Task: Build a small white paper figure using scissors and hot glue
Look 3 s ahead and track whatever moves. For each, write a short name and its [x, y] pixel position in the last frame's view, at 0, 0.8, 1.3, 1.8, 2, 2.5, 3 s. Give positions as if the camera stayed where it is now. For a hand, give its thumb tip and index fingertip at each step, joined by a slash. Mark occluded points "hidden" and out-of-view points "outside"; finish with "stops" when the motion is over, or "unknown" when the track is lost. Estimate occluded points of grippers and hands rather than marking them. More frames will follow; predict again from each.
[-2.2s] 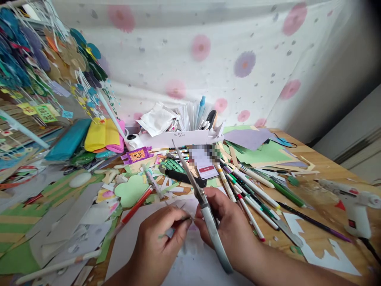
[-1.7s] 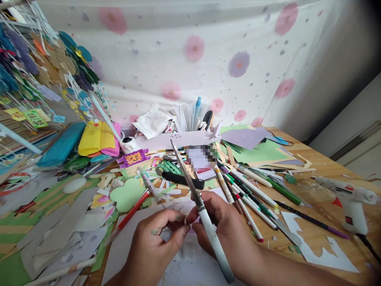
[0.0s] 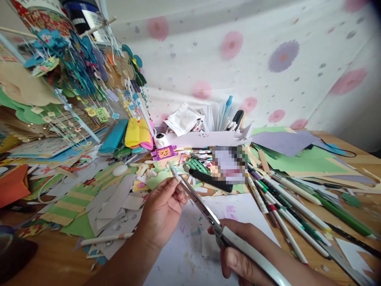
silver scissors: [221, 233] [220, 230] [247, 204] [285, 171] [283, 169] [300, 181] [300, 181]
small white paper strip: [178, 179] [180, 180] [181, 181] [203, 208] [208, 215] [224, 221] [224, 225]
left hand: [179, 178]/[176, 186] [180, 180]/[176, 189] [182, 180]/[178, 187] [197, 211]/[204, 210] [205, 213]/[210, 216] [218, 223]/[225, 226] [216, 226]/[226, 228]
right hand: [226, 255]/[217, 258] [225, 255]/[212, 237] [237, 212]/[233, 195] [288, 175]/[294, 167] [278, 176]/[282, 168] [227, 223]/[231, 225] [232, 225]/[232, 222]

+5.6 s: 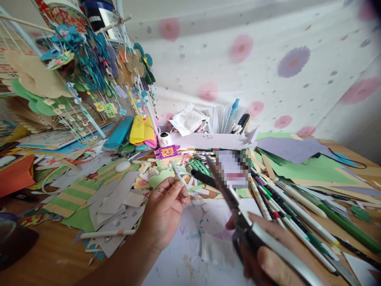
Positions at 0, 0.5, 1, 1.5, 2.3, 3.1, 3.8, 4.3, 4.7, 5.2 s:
silver scissors: [244, 222] [290, 176] [301, 186] stops
small white paper strip: [182, 182] [208, 206] [213, 209] [226, 218] [226, 218] [230, 222] [234, 227] [234, 231] [236, 225] [235, 227]
folded white paper figure: [217, 250] [217, 250] [217, 250] [217, 250] [217, 250] [217, 250] [222, 247] [221, 249] [223, 231] [232, 231]
left hand: [184, 182]/[181, 188] [207, 208]/[208, 213] [211, 209]/[215, 211] [219, 215]/[222, 219] [216, 218]/[217, 225] [220, 222]/[220, 227] [215, 248]/[220, 240] [213, 253]/[219, 246] [216, 230]/[216, 236] [224, 234]/[223, 235]
right hand: [256, 259]/[228, 235] [290, 182]/[299, 173] [265, 185]/[261, 181] [228, 223]/[230, 225] [236, 215]/[235, 222] [233, 220]/[237, 226] [239, 226]/[240, 231] [240, 232]/[237, 234] [240, 223]/[242, 228] [245, 227]/[244, 233]

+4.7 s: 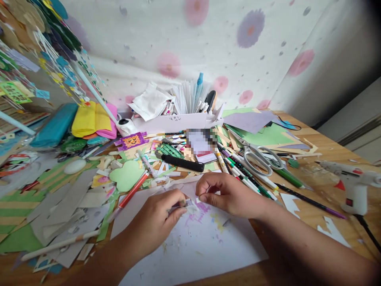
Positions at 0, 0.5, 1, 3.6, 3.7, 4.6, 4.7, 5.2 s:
white hot glue gun: [352, 177] [352, 177] [352, 177] [255, 231] [244, 232] [221, 236] [218, 236] [233, 173]
small white paper strip: [197, 199] [195, 202] [194, 204] [170, 197] [166, 197] [166, 192] [167, 192] [176, 200]
folded white paper figure: [189, 207] [193, 205] [196, 207] [165, 207] [163, 207] [163, 202] [163, 202] [172, 211]
left hand: [182, 208]/[182, 214] [187, 211]/[185, 211] [188, 216]/[192, 217] [158, 199]/[165, 200] [158, 199]/[164, 200] [158, 195]/[163, 198] [159, 194]/[163, 198] [168, 200]/[169, 205]
right hand: [200, 197]/[203, 201] [203, 199]/[202, 205] [203, 203]/[203, 208] [228, 243]/[225, 229] [219, 245]/[219, 241] unknown

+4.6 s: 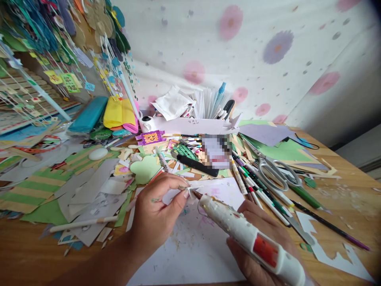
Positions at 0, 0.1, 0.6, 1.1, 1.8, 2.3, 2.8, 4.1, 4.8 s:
white hot glue gun: [251, 236] [248, 236] [273, 178] [226, 181] [230, 176] [229, 173] [236, 170] [248, 156] [241, 173]
small white paper strip: [192, 188] [192, 188] [199, 197] [199, 201] [201, 196] hidden hidden hidden hidden
folded white paper figure: [190, 196] [190, 196] [196, 206] [198, 206] [199, 200] [199, 195] [206, 198] [167, 169] [186, 179]
left hand: [183, 189]/[189, 193] [183, 189]/[189, 192] [191, 196]/[192, 201] [192, 200]/[195, 203] [194, 195]/[194, 199] [199, 205]/[205, 198] [194, 201]/[204, 210] [162, 172]/[156, 166] [180, 183]/[181, 179]

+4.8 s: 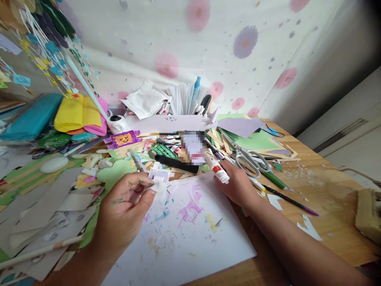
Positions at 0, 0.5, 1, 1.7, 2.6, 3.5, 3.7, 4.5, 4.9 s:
white hot glue gun: [217, 168] [216, 171] [213, 174] [210, 181] [222, 171] [210, 179] [212, 176] [218, 175] [213, 176]
folded white paper figure: [159, 183] [188, 218] [195, 225] [195, 223] [186, 211] [192, 208] [190, 205] [187, 211] [187, 215]
left hand: [153, 188]/[153, 184] [172, 214]/[183, 223] [182, 221]/[194, 232] [183, 218]/[194, 229] [172, 210]/[183, 215] [180, 212]/[199, 212] [178, 211]/[197, 208] [177, 215]/[190, 204] [176, 217]/[193, 208]
right hand: [218, 177]/[218, 175] [204, 192]/[208, 186] [197, 194]/[202, 185] [191, 201]/[196, 194] [201, 197]/[204, 187] [201, 203]/[203, 193] [200, 206]/[201, 190] [201, 201]/[205, 189] [200, 201]/[201, 188]

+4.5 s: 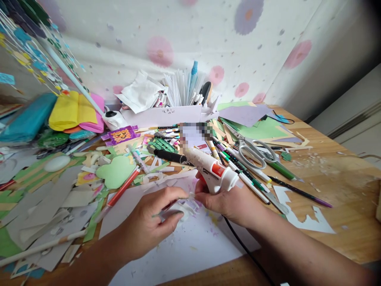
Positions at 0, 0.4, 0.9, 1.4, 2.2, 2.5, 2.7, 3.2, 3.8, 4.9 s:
white hot glue gun: [212, 169] [207, 170] [208, 192] [209, 198] [210, 195] [324, 161] [358, 165] [352, 166] [339, 170] [339, 170]
folded white paper figure: [183, 207] [184, 210] [153, 182] [152, 183] [149, 182] [153, 184] [158, 187] [167, 194] [169, 195] [175, 197]
left hand: [175, 210]/[187, 200] [174, 213]/[190, 204] [147, 189]/[149, 173] [147, 189]/[148, 173] [147, 185]/[143, 169] [148, 188]/[143, 173] unknown
right hand: [198, 197]/[202, 184] [197, 197]/[198, 183] [198, 209]/[199, 207] [199, 206]/[205, 211] [205, 208]/[209, 212] [286, 170]/[283, 162] [321, 161]/[326, 166] [297, 164]/[293, 159] [178, 186]/[181, 187] [190, 189]/[189, 193]

